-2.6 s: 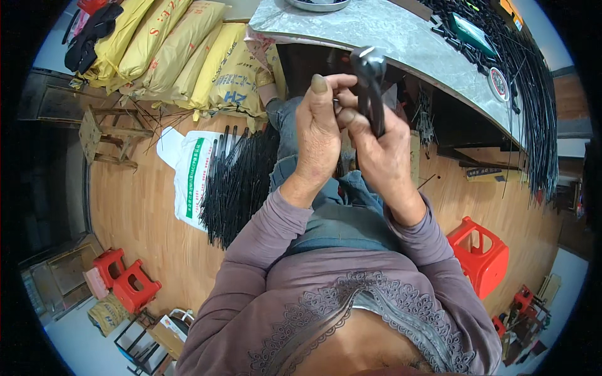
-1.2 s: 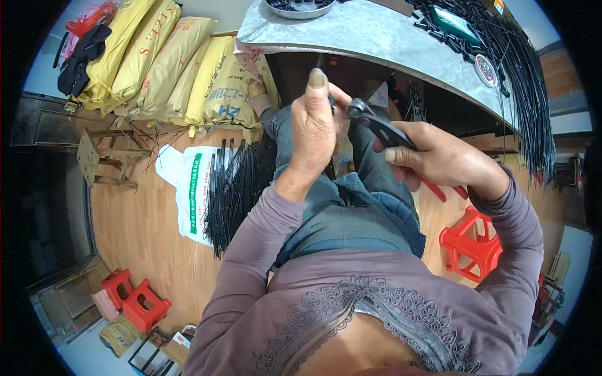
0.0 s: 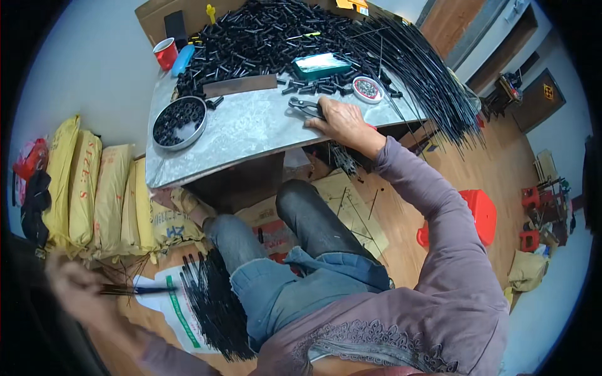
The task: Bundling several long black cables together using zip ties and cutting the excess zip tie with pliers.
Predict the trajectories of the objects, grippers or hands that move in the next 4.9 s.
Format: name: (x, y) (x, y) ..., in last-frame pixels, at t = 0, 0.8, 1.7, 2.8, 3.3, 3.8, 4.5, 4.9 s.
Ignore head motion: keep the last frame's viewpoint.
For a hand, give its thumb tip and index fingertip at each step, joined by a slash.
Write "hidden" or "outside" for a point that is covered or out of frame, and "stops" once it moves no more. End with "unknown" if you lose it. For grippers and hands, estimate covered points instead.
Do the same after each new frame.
bunch of long black rods: hidden hidden hidden (421, 36) (419, 10) outside outside (247, 18)
left hand: (68, 269)/(70, 254) (190, 231)/(181, 227) (241, 226)/(237, 224) (244, 221)/(242, 219) (244, 224)/(240, 221) (264, 217)/(263, 213) (278, 257)/(276, 254) (279, 256)/(277, 253)
right hand: (310, 123)/(328, 111) (376, 73)/(381, 73) (398, 4)/(400, 9) (434, 50)/(434, 49) (435, 30)/(438, 32) outside outside/(268, 1) (266, 38)/(270, 41)

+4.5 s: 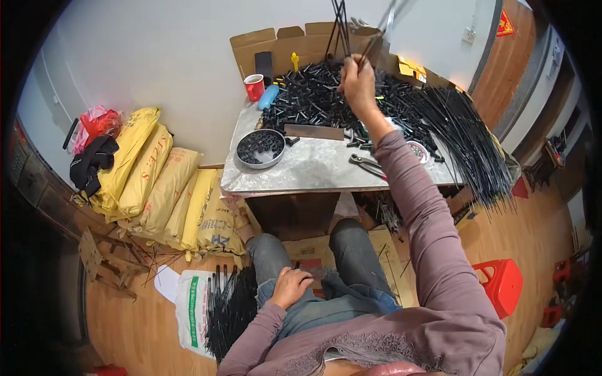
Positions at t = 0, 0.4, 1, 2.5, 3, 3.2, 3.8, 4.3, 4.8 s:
bunch of long black rods: (349, 52) (328, 78) (293, 113) (324, 122) (329, 108) (365, 117) (349, 106) (370, 112) (357, 99)
left hand: (311, 280)/(310, 278) (312, 280)/(311, 277) (308, 110)/(318, 116) (299, 82)/(324, 100) (348, 88)/(349, 89) (363, 94)/(368, 101) (354, 71)/(363, 75) (379, 92)/(383, 94) (353, 78)/(366, 86)
right hand: (349, 63)/(345, 69) (340, 98)/(343, 101) (327, 170)/(333, 155) (388, 196)/(382, 195) (415, 182)/(408, 177) (391, 187)/(387, 177) (455, 126)/(472, 119) (448, 92)/(451, 94) (394, 130)/(392, 115)

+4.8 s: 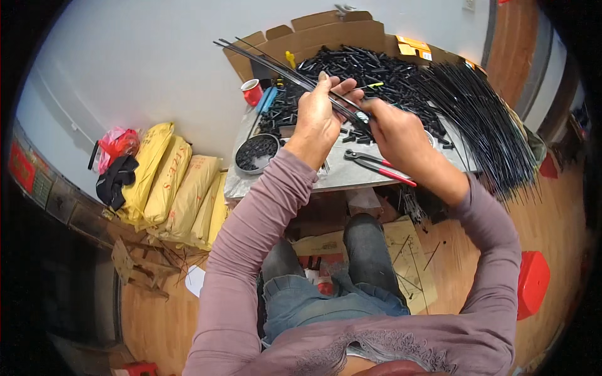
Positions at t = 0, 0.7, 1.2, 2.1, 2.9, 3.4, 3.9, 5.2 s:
bunch of long black rods: (325, 96) (325, 140) (278, 183) (307, 152) (295, 159) (294, 157) (296, 160) (299, 159)
thin silver wire tie: hidden hidden hidden hidden hidden hidden (349, 88) (308, 123)
left hand: (318, 74)/(336, 79) (333, 111)/(348, 120) (280, 162)/(300, 155) (322, 168)/(331, 167) (290, 131)/(298, 126) (294, 130)/(302, 127) (295, 129)/(304, 127) (304, 131)/(313, 131)
right hand: (370, 123)/(364, 107) (315, 72)/(309, 88) (292, 180)/(285, 188) (296, 115)/(285, 118) (351, 118)/(350, 113) (372, 105)/(375, 104) (353, 93)/(355, 92) (308, 121)/(310, 116)

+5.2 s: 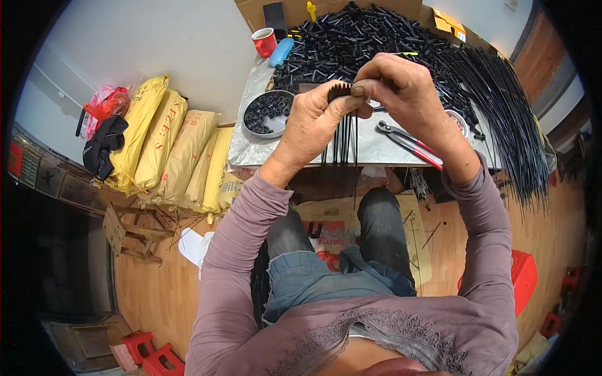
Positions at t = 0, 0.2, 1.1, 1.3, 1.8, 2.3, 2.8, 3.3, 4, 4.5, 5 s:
thin silver wire tie: (362, 88) (364, 90) (350, 93) (348, 93) (345, 94) (341, 95) (338, 95) (374, 101) (403, 107) (374, 127) (349, 152)
left hand: (357, 98)/(364, 98) (358, 103)/(364, 97) (358, 121)/(355, 102) (358, 121)/(354, 102) (355, 119)/(347, 105) (351, 113)/(347, 108) (362, 136)/(359, 123) (355, 169)/(350, 128) (355, 176)/(350, 127) (350, 180)/(352, 128) (350, 182)/(352, 128)
right hand: (362, 85)/(367, 80) (359, 94)/(365, 81) (353, 96)/(358, 87) (345, 102)/(351, 86) (346, 96)/(350, 85) (338, 97)/(344, 85) (321, 103)/(331, 85) (378, 14)/(373, 13) (407, 78)/(408, 74) (427, 88)/(427, 86) (427, 90)/(429, 88)

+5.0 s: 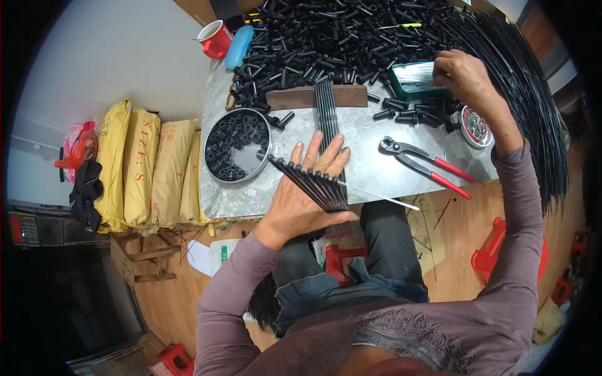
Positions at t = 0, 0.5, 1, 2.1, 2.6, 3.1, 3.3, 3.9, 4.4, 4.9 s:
thin silver wire tie: (346, 184) (336, 198) (338, 215) (357, 215) (366, 198) (371, 178) (367, 176) (367, 202) (361, 215) (365, 219)
thin silver wire tie: hidden hidden (342, 77) (331, 77) (317, 81) (314, 86) (313, 89) (310, 96) stops
left hand: (351, 218)/(348, 153) (351, 218)/(348, 154) (351, 219)/(347, 153) (353, 219)/(349, 153) (356, 219)/(349, 153) (356, 215)/(349, 152) (355, 215)/(349, 152) (355, 228)/(354, 166) stops
right hand: (441, 78)/(443, 74) (369, 85)/(362, 78) (371, 87)/(361, 82) (357, 78)/(352, 75) (349, 76)/(346, 71) (359, 73)/(356, 68) (356, 77)/(353, 72) (437, 77)/(437, 74) (358, 77)/(355, 72) (354, 81)/(350, 78)

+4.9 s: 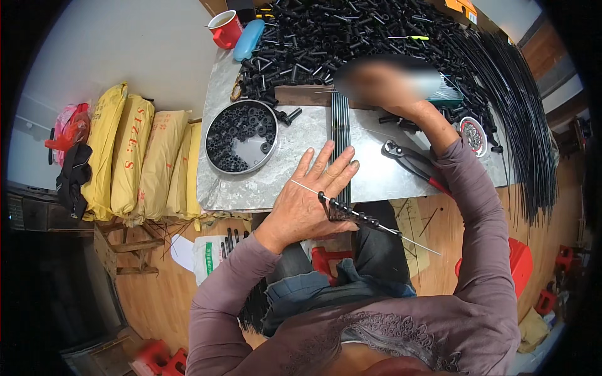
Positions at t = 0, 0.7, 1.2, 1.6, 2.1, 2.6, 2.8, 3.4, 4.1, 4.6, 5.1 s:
bunch of long black rods: (341, 163) (341, 164) (341, 163) (341, 163) (341, 164) (211, 236) (289, 245) (319, 326) (319, 238) (334, 242) (375, 323)
thin silver wire tie: (365, 218) (373, 208) (376, 212) (381, 209) (371, 179) hidden hidden hidden hidden hidden hidden
thin silver wire tie: (325, 92) (325, 92) (325, 92) (325, 92) (331, 97) hidden hidden hidden hidden (329, 263) outside
thin silver wire tie: hidden hidden (342, 85) (342, 86) (343, 88) hidden hidden hidden hidden (330, 223) (369, 301)
left hand: (355, 228)/(356, 165) (354, 227)/(356, 165) (356, 227)/(356, 164) (352, 225)/(357, 163) (350, 222)/(353, 161) (159, 205)/(194, 152) (282, 281)/(273, 268) (335, 303)/(333, 304) (330, 247)/(335, 247) (353, 270)/(358, 264) (363, 262)/(377, 263)
right hand: (361, 84)/(356, 82) (358, 83)/(355, 81) (356, 80)/(349, 75) (361, 77)/(356, 68) (346, 130)/(325, 117) (313, 288)/(310, 282) (346, 285)/(345, 284) (344, 331)/(333, 315) (328, 272)/(330, 266) (338, 297)/(331, 286) (482, 364)/(399, 342)

